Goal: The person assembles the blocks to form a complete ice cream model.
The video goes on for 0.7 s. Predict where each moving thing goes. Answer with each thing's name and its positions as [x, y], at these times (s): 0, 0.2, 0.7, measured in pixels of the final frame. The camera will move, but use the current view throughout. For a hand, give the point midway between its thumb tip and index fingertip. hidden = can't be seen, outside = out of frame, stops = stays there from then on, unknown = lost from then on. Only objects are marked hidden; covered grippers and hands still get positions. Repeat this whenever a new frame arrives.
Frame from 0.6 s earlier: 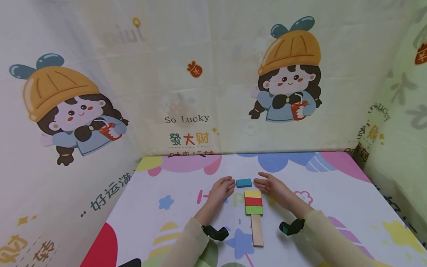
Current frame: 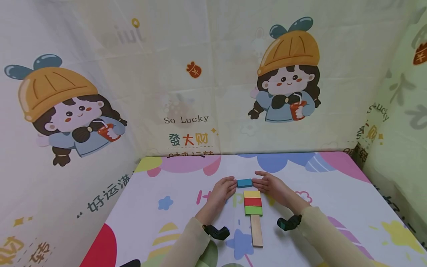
right hand: [260, 174] [262, 175] [267, 179]

